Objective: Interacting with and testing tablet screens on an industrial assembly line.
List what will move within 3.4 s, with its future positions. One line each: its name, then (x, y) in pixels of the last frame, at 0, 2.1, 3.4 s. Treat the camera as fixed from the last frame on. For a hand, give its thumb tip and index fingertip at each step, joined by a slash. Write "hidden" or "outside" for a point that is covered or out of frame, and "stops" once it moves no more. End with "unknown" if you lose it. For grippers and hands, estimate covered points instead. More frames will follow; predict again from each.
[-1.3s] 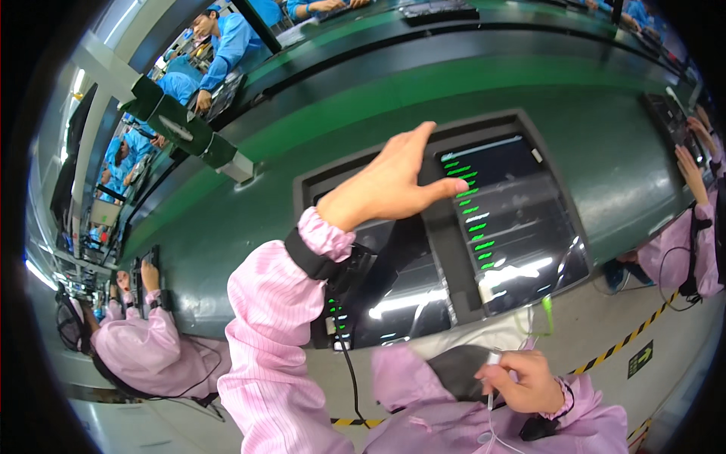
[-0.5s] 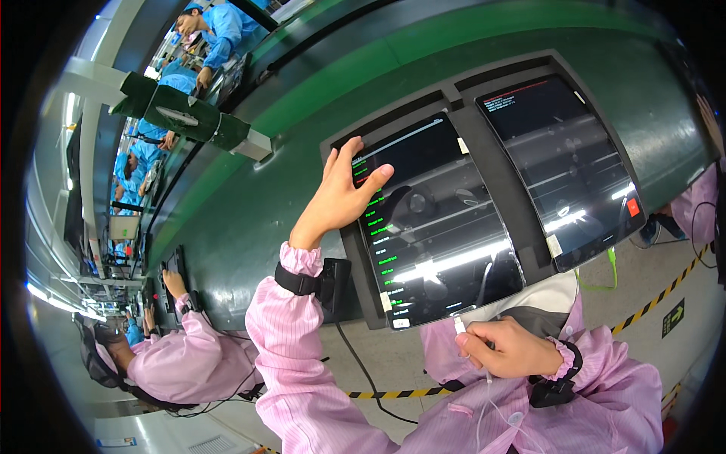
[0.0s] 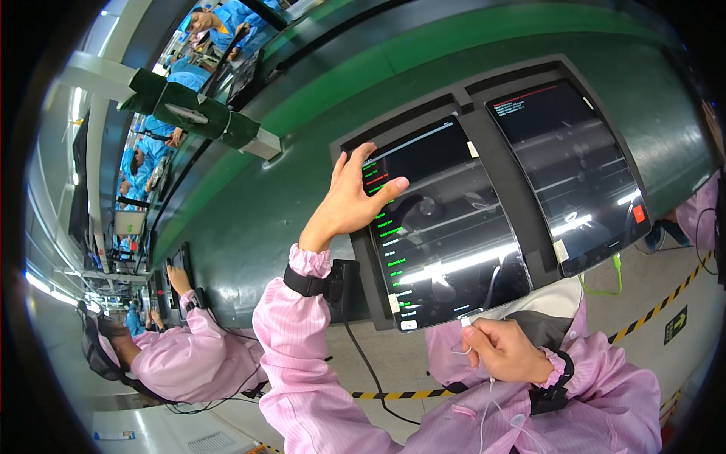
left hand: (402, 185)/(369, 146) (407, 306)/(358, 246) (383, 246)/(355, 214)
right hand: (465, 335)/(466, 351) (506, 375)/(491, 363) (468, 341)/(471, 339)

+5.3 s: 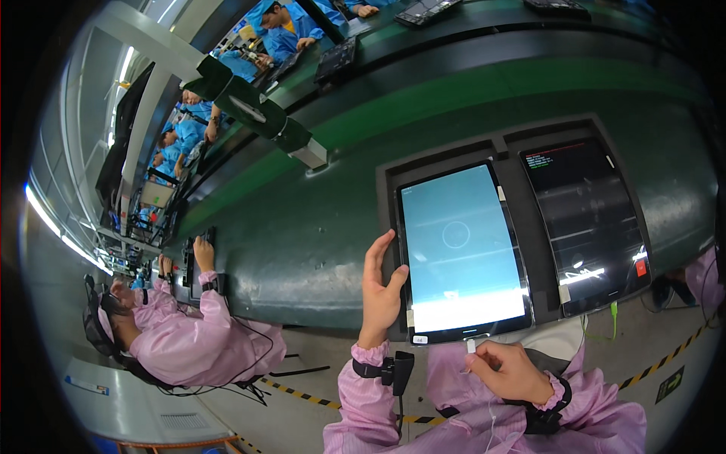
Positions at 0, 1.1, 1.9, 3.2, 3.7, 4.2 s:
white earphone cable with plug: (471, 346) (469, 346) (469, 349) (471, 386) (471, 378) (475, 356)
left hand: (406, 268)/(390, 234) (441, 291)/(387, 239) (453, 187)/(460, 163) (428, 316)/(387, 221) (420, 282)/(385, 224) (419, 287)/(393, 236)
right hand: (468, 363)/(475, 364) (468, 365)/(472, 362) (468, 365)/(471, 363) (467, 400)/(464, 387) (472, 388)/(472, 382) (470, 367)/(478, 372)

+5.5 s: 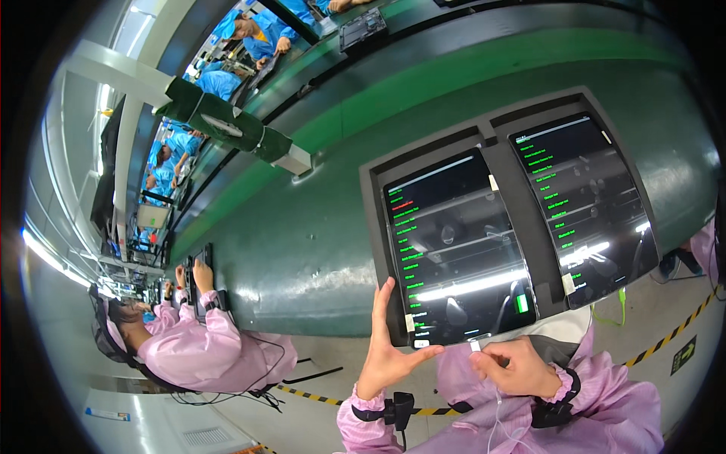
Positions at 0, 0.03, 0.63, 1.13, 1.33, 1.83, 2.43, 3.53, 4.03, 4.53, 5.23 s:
black foam tray with two tablets: (520, 218) (520, 218) (520, 218) (520, 218) (520, 218) (427, 248) (231, 287) stops
black foam tray with two tablets: hidden hidden hidden hidden hidden hidden hidden (668, 107) (577, 181) (529, 198) (517, 208)
black tablet with screen film: hidden hidden hidden hidden hidden hidden hidden (631, 109) (504, 215) (461, 223) (437, 216)
black tablet with screen film: hidden hidden hidden hidden hidden hidden hidden (699, 110) (624, 165) (586, 186) (579, 179)
white earphone cable with plug: (475, 346) (475, 346) (662, 332) (624, 328) (698, 270) (600, 256) (565, 254) (673, 248) (650, 236) (631, 222) (659, 205)
green cable with plug: (622, 295) (622, 295) (622, 295) (607, 332) (688, 254) (586, 250) (546, 245) (679, 228) (659, 215) (641, 217) (647, 193)
left hand: (442, 351)/(386, 283) (442, 350)/(386, 283) (515, 331)/(483, 269) (592, 307)/(581, 242) (577, 321)/(533, 272) (296, 342)/(302, 328) (405, 225)/(381, 208) (577, 144)/(557, 116) (416, 295)/(383, 261) (503, 321)/(506, 277) (518, 325)/(521, 281)
right hand: (475, 360)/(478, 367) (474, 360)/(477, 367) (633, 331)/(630, 322) (619, 328)/(625, 331) (683, 262)/(678, 270) (588, 259)/(606, 281) (552, 256)/(567, 275) (670, 235)/(665, 246) (654, 226)/(657, 250) (636, 232)/(639, 234) (643, 200)/(656, 232)

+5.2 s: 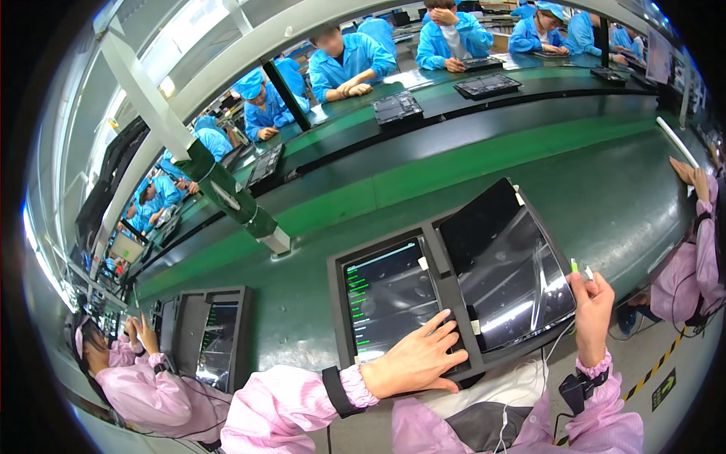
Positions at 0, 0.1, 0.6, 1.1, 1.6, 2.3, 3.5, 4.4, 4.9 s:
black tablet with screen film: (391, 301) (391, 301) (392, 301) (390, 302) (399, 307) (402, 328) (412, 333) stops
black tablet with screen film: (507, 267) (504, 266) (511, 288) stops
white earphone cable with plug: (589, 274) (583, 272) (585, 292) (599, 256) (514, 219) (547, 212) (600, 316) (419, 416) (421, 409)
green cable with plug: (574, 267) (568, 264) (574, 287) (596, 240) (520, 213) (541, 210) (585, 297) (421, 402) (421, 397)
left hand: (461, 386)/(461, 351) (458, 386)/(459, 351) (447, 376)/(442, 353) (452, 374)/(443, 356) (464, 380)/(450, 360) (472, 390)/(471, 372) (398, 423)/(331, 376) (363, 271)/(355, 255) (374, 283)/(360, 261)
right hand: (573, 273)/(587, 297) (568, 269)/(581, 294) (572, 292)/(587, 312) (594, 254)/(603, 272) (525, 223)/(527, 227) (548, 216)/(556, 228) (585, 315)/(589, 321) (433, 420)/(434, 416) (429, 416)/(439, 417)

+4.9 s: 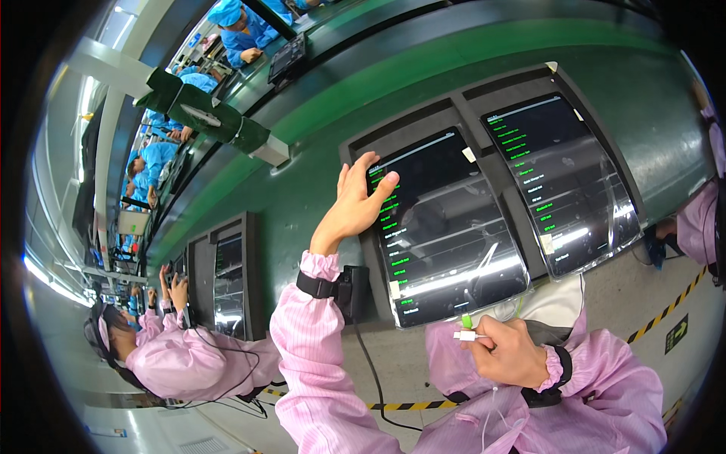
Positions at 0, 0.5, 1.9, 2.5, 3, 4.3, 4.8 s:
white earphone cable with plug: (466, 336) (472, 324) (606, 266) (603, 262) (597, 267) stops
green cable with plug: (466, 321) (466, 316) (508, 309) stops
left hand: (394, 178)/(373, 155) (402, 193)/(372, 160) (523, 143)/(494, 103) (532, 150)/(491, 106) (526, 193)/(498, 112) (545, 309)/(556, 276) (537, 253)/(536, 208)
right hand: (474, 343)/(487, 345) (468, 332)/(487, 335) (595, 278)/(586, 292) (597, 268)/(586, 290) (601, 319)/(596, 307) (563, 360)/(552, 345) (625, 277)/(619, 283)

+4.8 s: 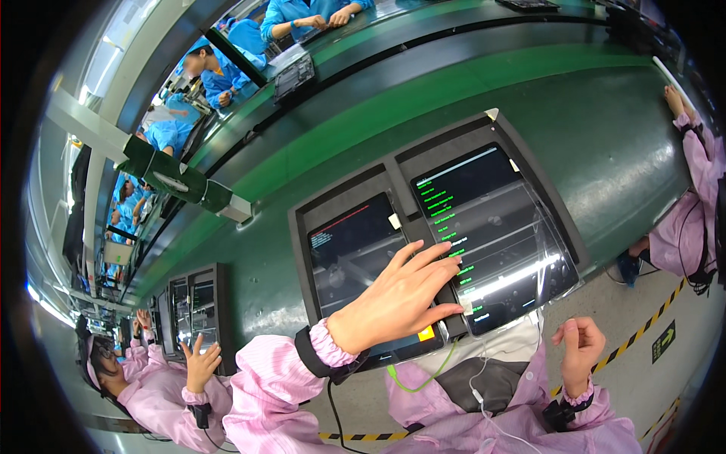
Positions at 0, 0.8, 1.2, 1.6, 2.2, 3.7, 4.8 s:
white earphone cable with plug: (535, 318) (533, 316) (533, 316) (535, 317) (535, 318) (398, 428) (545, 332)
green cable with plug: (392, 371) (392, 371) (392, 371) (392, 371) (392, 371) (407, 408) (544, 314)
left hand: (458, 312)/(457, 271) (453, 311)/(439, 267) (453, 307)/(442, 265) (470, 310)/(454, 268) (494, 344)/(496, 308) (375, 369)/(363, 325) (445, 196)/(418, 163)
right hand: (568, 323)/(562, 328) (532, 324)/(527, 334) (533, 324)/(526, 334) (532, 325)/(525, 338) (534, 323)/(524, 336) (412, 430)/(420, 426) (534, 337)/(557, 347)

